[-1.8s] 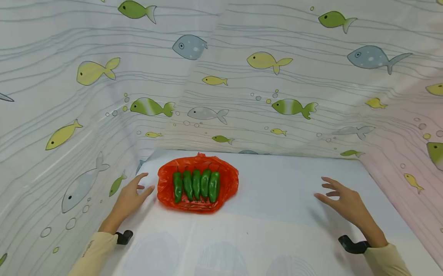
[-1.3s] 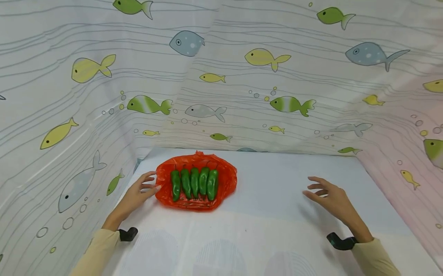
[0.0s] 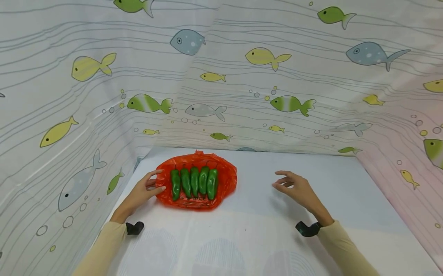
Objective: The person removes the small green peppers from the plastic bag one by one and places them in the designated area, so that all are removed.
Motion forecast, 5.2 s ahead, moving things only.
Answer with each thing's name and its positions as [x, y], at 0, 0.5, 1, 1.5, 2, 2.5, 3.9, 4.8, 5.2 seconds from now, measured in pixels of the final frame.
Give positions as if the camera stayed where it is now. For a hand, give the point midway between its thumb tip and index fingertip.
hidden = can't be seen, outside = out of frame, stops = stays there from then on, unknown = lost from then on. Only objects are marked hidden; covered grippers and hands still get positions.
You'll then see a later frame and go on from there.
right hand: [271, 181] [257, 180] [244, 180] [230, 178] [222, 178] [215, 178] [209, 173] stops

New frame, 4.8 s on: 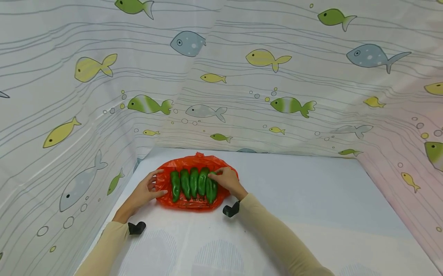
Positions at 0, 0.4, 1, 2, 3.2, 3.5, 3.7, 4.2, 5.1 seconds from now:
small green pepper: [211, 189] [212, 190] [215, 192] [220, 192] [223, 191] [226, 189] [228, 189] [235, 187] [250, 182]
right hand: [207, 175] [207, 175] [208, 179] [210, 183] [213, 176] [217, 174] [219, 173] [227, 171] [244, 168]

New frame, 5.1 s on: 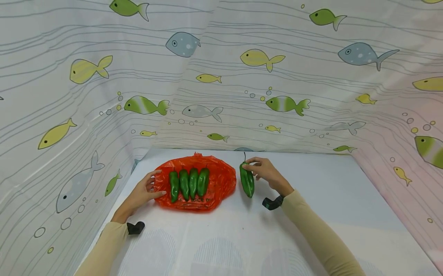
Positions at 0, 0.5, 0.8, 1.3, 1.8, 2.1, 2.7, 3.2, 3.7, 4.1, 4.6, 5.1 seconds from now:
small green pepper: [247, 180] [254, 180] [257, 179] stops
right hand: [241, 166] [248, 165] [251, 165] [255, 164] [257, 166] [257, 166] [260, 166] [263, 162] [253, 160] [242, 161] [231, 163] [220, 166]

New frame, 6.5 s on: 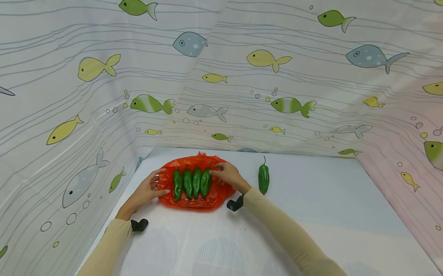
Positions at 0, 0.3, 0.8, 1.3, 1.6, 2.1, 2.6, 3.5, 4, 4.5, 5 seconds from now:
small green pepper: [206, 182] [206, 182] [206, 184] [206, 190] [206, 190] [208, 189] [210, 189] [222, 184] [231, 181] [240, 180] [249, 179]
right hand: [207, 171] [207, 171] [203, 174] [202, 178] [201, 176] [200, 176] [202, 174] [215, 169] [224, 166] [234, 164] [244, 163]

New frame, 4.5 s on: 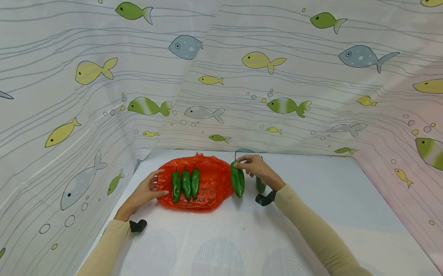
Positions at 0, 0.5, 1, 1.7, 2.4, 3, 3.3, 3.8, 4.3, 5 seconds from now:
small green pepper: [237, 179] [247, 179] [255, 179] [267, 178] [273, 179] [274, 180] stops
right hand: [231, 164] [242, 163] [250, 163] [262, 162] [270, 165] [271, 167] [271, 168] [275, 163] [264, 160] [245, 160]

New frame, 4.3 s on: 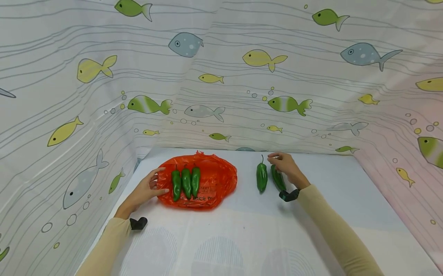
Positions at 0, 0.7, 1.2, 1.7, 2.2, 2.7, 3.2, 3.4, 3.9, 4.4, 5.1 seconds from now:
right hand: [265, 158] [246, 159] [234, 162] [224, 164] [216, 167] [207, 168] [200, 170] [197, 171] [194, 172] [192, 174] [190, 177]

